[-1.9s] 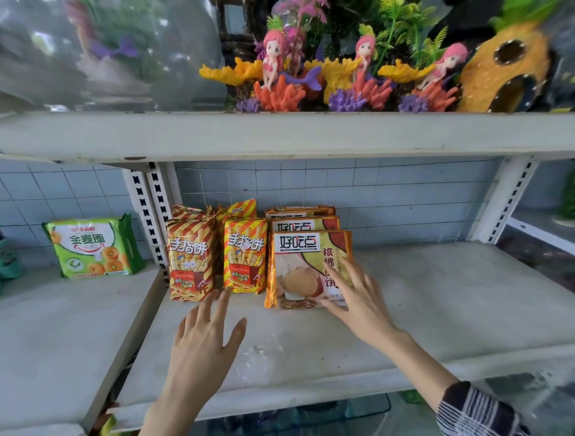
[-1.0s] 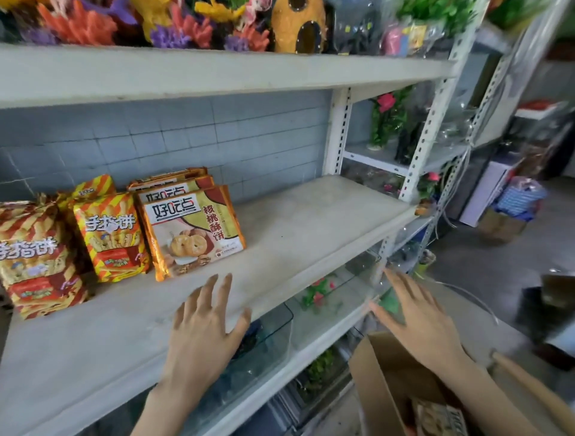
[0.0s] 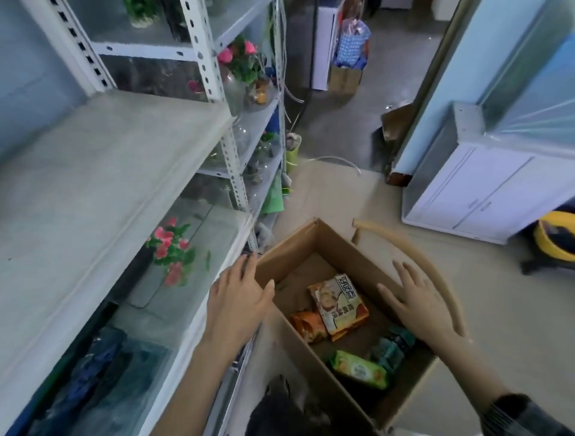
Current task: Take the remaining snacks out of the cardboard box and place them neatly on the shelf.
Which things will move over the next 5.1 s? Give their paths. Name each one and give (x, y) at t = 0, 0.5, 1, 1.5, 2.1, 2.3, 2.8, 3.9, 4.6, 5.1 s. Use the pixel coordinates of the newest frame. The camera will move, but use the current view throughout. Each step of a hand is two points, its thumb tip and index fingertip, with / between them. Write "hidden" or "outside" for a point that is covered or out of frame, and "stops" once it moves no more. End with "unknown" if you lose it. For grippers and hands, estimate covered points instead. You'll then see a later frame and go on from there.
orange and white walnut biscuit pack: (339, 306) (339, 306) (339, 306) (341, 303) (340, 294) (337, 290) (319, 275) (306, 270) (298, 263) (260, 246)
green ring biscuit pack: (359, 369) (359, 369) (359, 369) (359, 369) (359, 369) (359, 369) (359, 369) (344, 343) (349, 323) (341, 287)
left hand: (271, 277)/(255, 248) (307, 265)/(302, 245) (326, 273)/(325, 262) (334, 297)/(335, 280) (335, 288)/(340, 276) (329, 282)/(336, 273) (308, 275)/(310, 260) (296, 269)/(298, 254) (287, 266)/(289, 249) (246, 254)/(246, 231)
right hand: (378, 283)/(395, 259) (377, 308)/(398, 296) (352, 310)/(371, 304) (340, 309)/(369, 307) (340, 297)/(362, 293) (339, 297)/(360, 288) (371, 329)/(387, 323) (351, 347)/(356, 326) (362, 329)/(362, 307) (359, 286)/(350, 275)

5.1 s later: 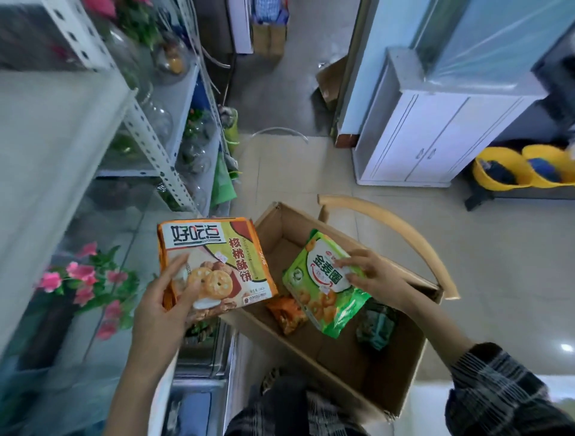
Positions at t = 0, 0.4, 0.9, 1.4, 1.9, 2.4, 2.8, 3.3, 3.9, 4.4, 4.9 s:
orange and white walnut biscuit pack: (216, 265) (173, 301) (96, 426) hidden hidden hidden hidden hidden hidden hidden hidden
green ring biscuit pack: (325, 282) (306, 276) (288, 268) (84, 428) hidden hidden hidden hidden hidden hidden hidden
left hand: (199, 281)/(191, 251) (145, 343)/(118, 311) outside unknown
right hand: (344, 275)/(332, 266) (317, 276)/(309, 261) (311, 240)/(297, 240) (125, 345)/(52, 406) unknown

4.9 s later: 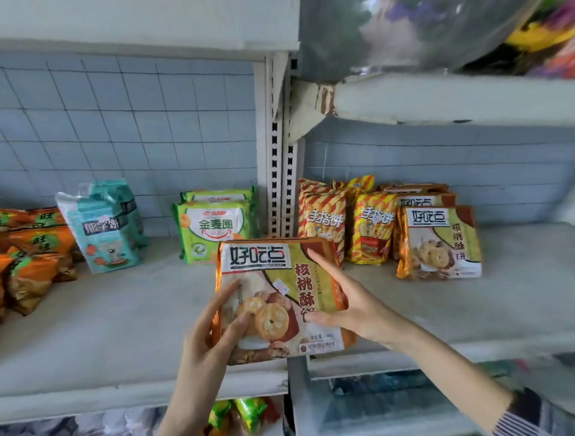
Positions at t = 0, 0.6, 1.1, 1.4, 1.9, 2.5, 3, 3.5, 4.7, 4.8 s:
orange and white walnut biscuit pack: (282, 299) (416, 292) (444, 267) (442, 266) (442, 260) stops
left hand: (247, 318)/(244, 282) (408, 317)/(399, 281) (422, 330)/(407, 289) (407, 328)/(383, 288) (410, 320)/(370, 279) (500, 364)/(463, 313) outside outside outside outside
right hand: (305, 318)/(304, 253) (460, 310)/(453, 254) (482, 283)/(477, 238) (482, 282)/(486, 240) (548, 307)/(537, 271) outside outside outside outside outside

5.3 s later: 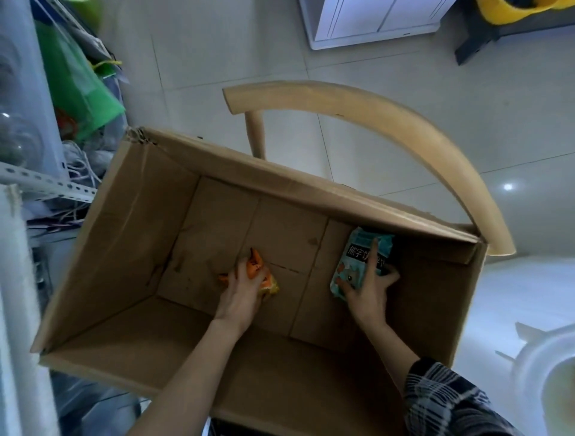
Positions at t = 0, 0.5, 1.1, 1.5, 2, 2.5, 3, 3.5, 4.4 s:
teal bear biscuit pack: (361, 263) (343, 265) (325, 278) (224, 391) hidden hidden hidden hidden hidden
small orange snack bag: (255, 275) (257, 272) (243, 266) outside hidden hidden hidden hidden hidden
left hand: (257, 294)/(266, 259) (264, 288)/(262, 252) (251, 277)/(235, 239) outside unknown
right hand: (343, 283)/(374, 239) (333, 287)/(338, 252) (317, 301)/(321, 263) (228, 423)/(222, 314) unknown

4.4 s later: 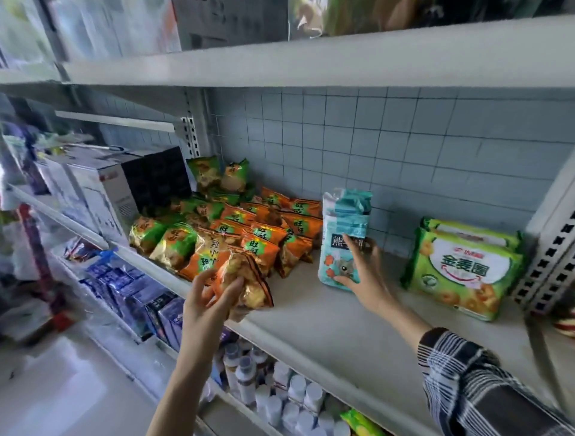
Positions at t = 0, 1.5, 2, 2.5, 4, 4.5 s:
small orange snack bag: (242, 280) (272, 224) (261, 205) (258, 200) (297, 191) (295, 191)
left hand: (240, 283)/(228, 266) (260, 225)/(259, 215) (244, 205)/(250, 195) (247, 197)/(251, 179) (217, 233)/(239, 223) (224, 234)/(245, 224)
right hand: (334, 276)/(347, 233) (270, 227)/(278, 207) (261, 201)/(277, 195) (262, 202)/(286, 184) (296, 195)/(306, 180) (299, 200)/(307, 179)

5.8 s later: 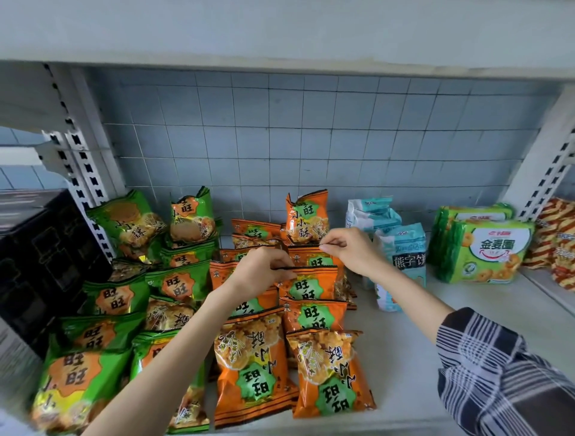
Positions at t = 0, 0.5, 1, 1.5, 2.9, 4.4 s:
left hand: (296, 275)/(294, 269) (296, 270)/(294, 266) (305, 270)/(306, 269) (303, 275)/(303, 273) (301, 263)/(299, 257) (304, 251)/(302, 251)
right hand: (319, 248)/(315, 248) (319, 240)/(313, 238) (336, 270)/(336, 250) (341, 264)/(342, 263) (338, 246)/(329, 240) (329, 281)/(330, 269)

